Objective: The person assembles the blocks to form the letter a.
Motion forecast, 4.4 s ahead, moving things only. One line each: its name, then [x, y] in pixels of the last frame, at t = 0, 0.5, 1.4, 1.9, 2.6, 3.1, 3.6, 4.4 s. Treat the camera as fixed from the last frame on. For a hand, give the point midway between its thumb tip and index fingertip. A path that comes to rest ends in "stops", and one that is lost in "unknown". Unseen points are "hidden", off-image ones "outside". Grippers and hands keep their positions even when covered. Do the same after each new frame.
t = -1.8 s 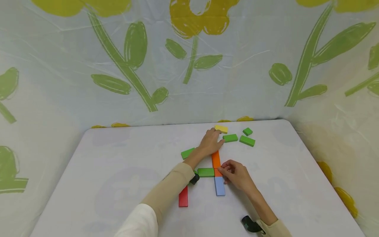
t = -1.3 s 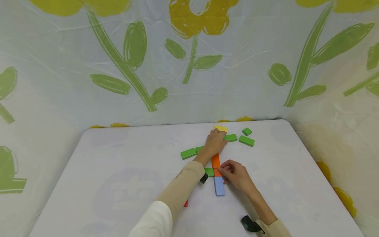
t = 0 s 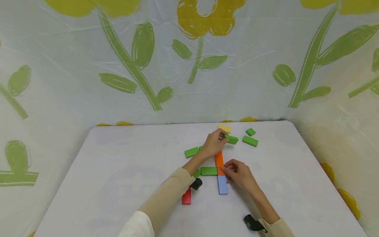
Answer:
green rectangular block: [232, 140] [221, 148] [210, 182] [204, 196] [204, 208] [206, 211] [203, 210] [201, 213]
left hand: [230, 137] [222, 145] [215, 176] [211, 192] [212, 206] [209, 212] [212, 223] [204, 218]

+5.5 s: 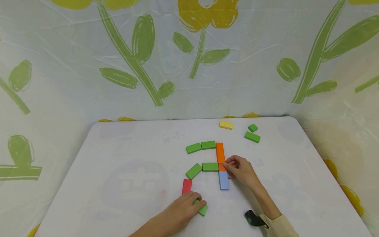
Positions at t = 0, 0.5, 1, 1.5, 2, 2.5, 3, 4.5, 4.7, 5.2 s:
yellow rectangular block: [226, 124] [226, 124] [226, 124] [226, 124] [226, 124] [226, 124] [226, 124] [224, 130] [223, 130] [220, 132]
left hand: [203, 213] [204, 182] [206, 164] [211, 148] [216, 135] [224, 129] [225, 124] [222, 129] [222, 129] [219, 131]

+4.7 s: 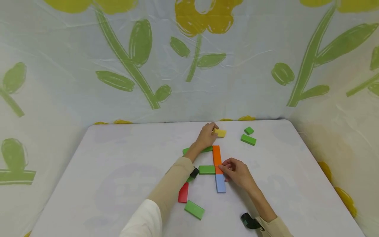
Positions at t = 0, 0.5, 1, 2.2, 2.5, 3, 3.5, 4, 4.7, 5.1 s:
yellow rectangular block: [220, 133] [217, 135] [212, 144] [212, 187] [212, 199] [213, 209] [217, 211] [216, 211] [214, 212] [213, 212]
left hand: [219, 131] [215, 134] [211, 144] [213, 184] [215, 194] [218, 203] [223, 213] [221, 210] [218, 208] [195, 182]

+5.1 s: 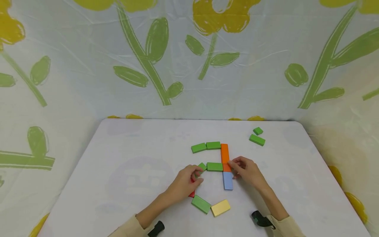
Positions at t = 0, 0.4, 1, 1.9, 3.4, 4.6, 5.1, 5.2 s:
small green square block: [258, 131] [258, 131] [258, 131] [256, 130] [248, 160] [234, 199] [230, 198] [230, 198]
left hand: [204, 178] [195, 175] [193, 177] stops
right hand: [231, 165] [246, 155] [265, 140] [259, 130] [251, 161] [236, 197] stops

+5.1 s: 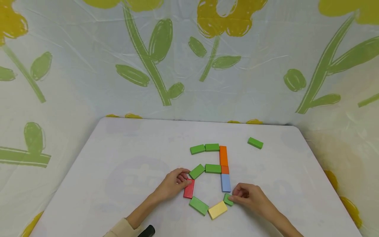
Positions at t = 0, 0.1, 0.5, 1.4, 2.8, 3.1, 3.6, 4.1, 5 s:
green rectangular block: [255, 143] [255, 143] [255, 143] [255, 143] [254, 143] [254, 148] [254, 156] [252, 172] [245, 201]
right hand: [233, 198] [233, 198] [232, 196] [245, 157] [255, 141] [257, 146] [256, 156] [253, 170] [245, 200]

